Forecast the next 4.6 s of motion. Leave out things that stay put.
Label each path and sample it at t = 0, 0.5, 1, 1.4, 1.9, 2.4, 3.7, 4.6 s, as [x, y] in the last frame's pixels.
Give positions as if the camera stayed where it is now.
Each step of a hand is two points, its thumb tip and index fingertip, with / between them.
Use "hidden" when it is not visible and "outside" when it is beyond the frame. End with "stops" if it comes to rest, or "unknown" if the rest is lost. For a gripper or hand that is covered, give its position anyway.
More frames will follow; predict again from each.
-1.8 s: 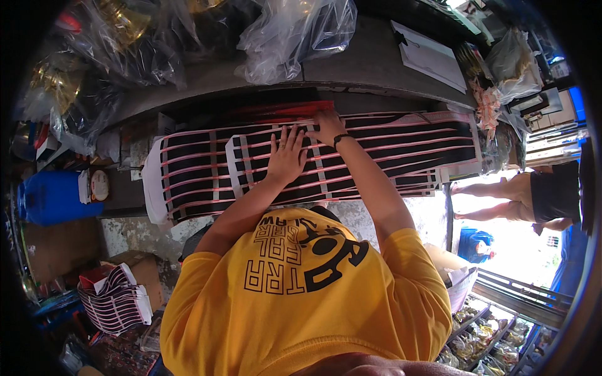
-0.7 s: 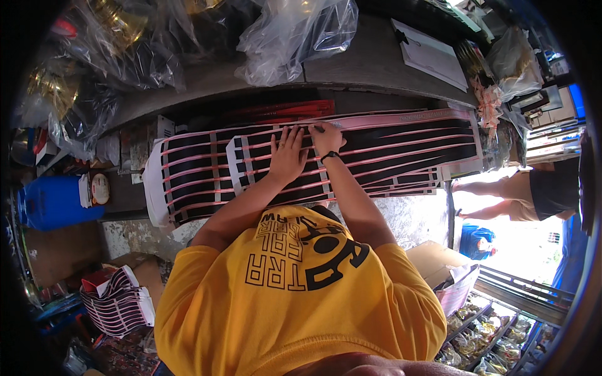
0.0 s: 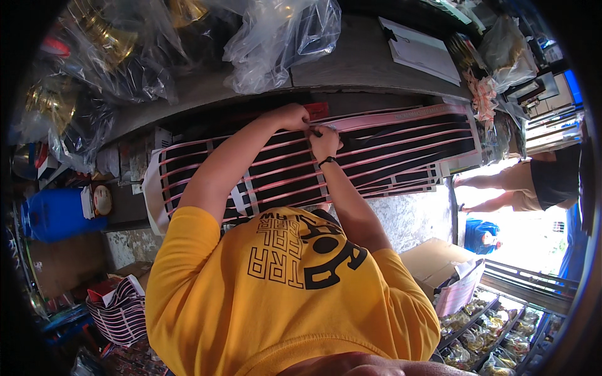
left hand: [306, 130]/[306, 125] [307, 131]/[306, 127] [305, 122]/[304, 120] [298, 151]/[298, 133] [303, 153]/[300, 133] [304, 154]/[301, 133] [306, 162]/[305, 141] [305, 161]/[305, 141]
right hand: [307, 132]/[312, 130] [307, 132]/[311, 132] [307, 137]/[312, 136] [309, 136]/[310, 132] [306, 130]/[305, 126] [311, 134]/[306, 133] [323, 151]/[323, 149] [339, 169]/[340, 167]

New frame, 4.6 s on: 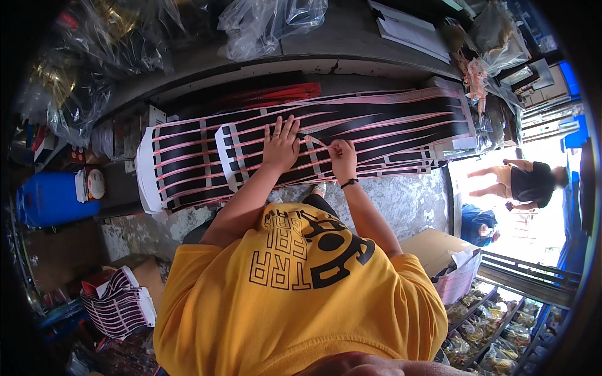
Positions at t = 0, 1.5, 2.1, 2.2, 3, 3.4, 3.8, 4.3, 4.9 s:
strip of masking tape: [311, 150] [317, 153] [327, 171] [327, 171] [339, 180] [348, 179] [348, 181] [355, 177] [429, 130]
left hand: [297, 140]/[297, 121] [300, 160]/[300, 140] stops
right hand: [331, 149]/[332, 146] [338, 168]/[342, 167] [356, 188]/[360, 187] [356, 187]/[360, 187] [377, 192]/[379, 192] [385, 187]/[388, 186] [385, 190]/[388, 190] [388, 184]/[391, 183] [486, 212]/[486, 211]

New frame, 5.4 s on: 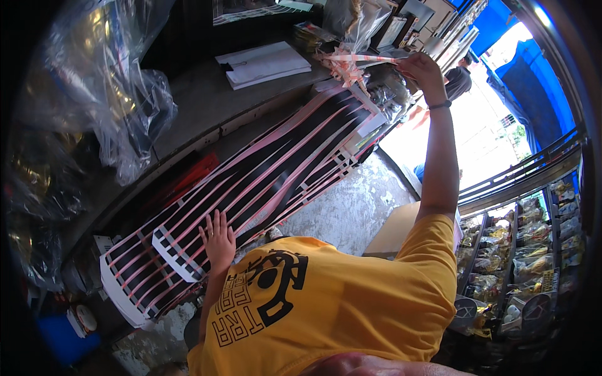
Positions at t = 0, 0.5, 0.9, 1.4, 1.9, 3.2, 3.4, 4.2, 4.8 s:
strip of masking tape: [362, 58] [355, 42] [333, 60] [333, 59] hidden hidden hidden hidden hidden
pink printed sheet with black lanyard straps: [271, 179] [271, 179] [271, 179] [271, 179] [271, 179] [266, 178] [261, 180] [258, 183] [255, 188]
right hand: [403, 63]/[404, 62] [360, 42]/[362, 38] [334, 61]/[333, 58] [335, 57]/[334, 53] [354, 43]/[356, 37] [175, 228]/[179, 221] [176, 231]/[181, 224] [173, 235]/[178, 229] [171, 234]/[173, 230]

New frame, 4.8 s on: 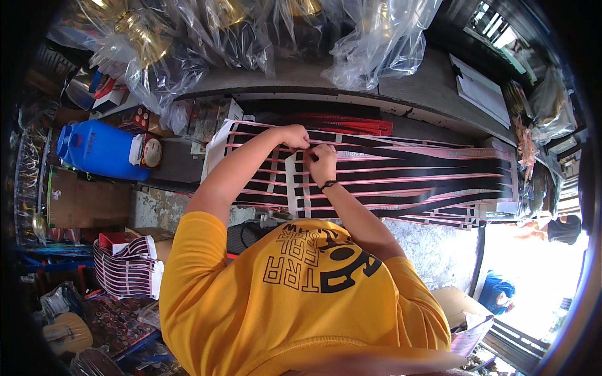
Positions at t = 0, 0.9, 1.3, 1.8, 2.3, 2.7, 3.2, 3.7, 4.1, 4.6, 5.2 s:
left hand: [307, 149]/[304, 150] [298, 155]/[299, 152] [298, 155]/[299, 153] [301, 155]/[299, 154] [303, 151]/[298, 153] [303, 149]/[301, 151] [302, 149]/[307, 145] [306, 149]/[311, 138] [308, 154]/[311, 138] [297, 164]/[300, 156] [297, 162]/[292, 145]
right hand: [306, 154]/[310, 152] [312, 152]/[311, 149] [310, 152]/[308, 149] [311, 153]/[311, 150] [314, 158]/[312, 152] [310, 155]/[309, 150] [306, 158]/[306, 153] [307, 161]/[307, 156] [310, 182]/[307, 175] [315, 160]/[316, 158] [311, 165]/[309, 164]

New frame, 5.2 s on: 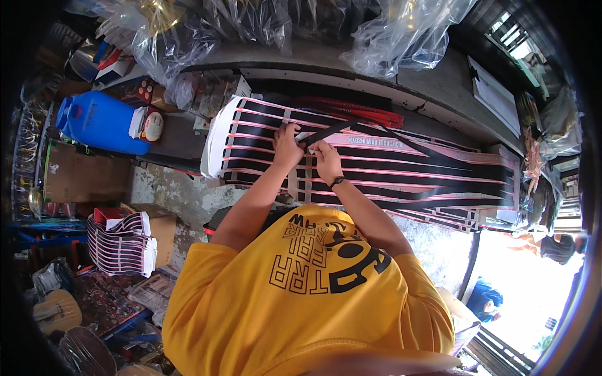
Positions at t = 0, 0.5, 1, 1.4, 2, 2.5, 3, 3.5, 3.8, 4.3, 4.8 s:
strip of masking tape: [309, 175] [308, 180] [309, 179] [307, 178] [311, 167] [313, 163] [316, 166] [326, 182] [323, 175] [319, 172] [320, 177]
left hand: [302, 146]/[298, 128] [303, 146]/[299, 131] [299, 159]/[306, 146] [302, 172]/[302, 153] [306, 159]/[308, 140] [306, 158]/[308, 139] [305, 159]/[308, 139] [306, 158]/[308, 139] [305, 155]/[306, 139] stops
right hand: [317, 150]/[315, 149] [326, 168]/[325, 167] [322, 164]/[323, 160] [320, 161]/[323, 159] [325, 150]/[330, 148] [332, 162]/[336, 161] [340, 176]/[345, 175] [354, 183]/[359, 184] [351, 163]/[354, 162] [344, 165]/[347, 163] [351, 183]/[360, 180]

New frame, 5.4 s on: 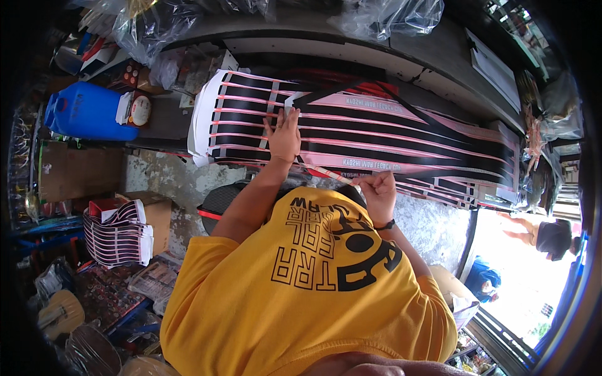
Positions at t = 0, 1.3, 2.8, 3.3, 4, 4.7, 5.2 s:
strip of masking tape: [322, 171] [320, 136] [524, 130] [529, 118] hidden hidden hidden
left hand: [295, 125]/[297, 110] [301, 126]/[302, 111] [295, 128]/[298, 117] [291, 126]/[294, 115] [295, 128]/[298, 116] [298, 122]/[298, 115] [310, 126]/[312, 120]
right hand: [360, 182]/[372, 179] [343, 109]/[349, 107] [535, 135]/[540, 138] [533, 119]/[544, 114] [361, 161]/[362, 154] [306, 167]/[313, 161] [330, 158]/[334, 150]

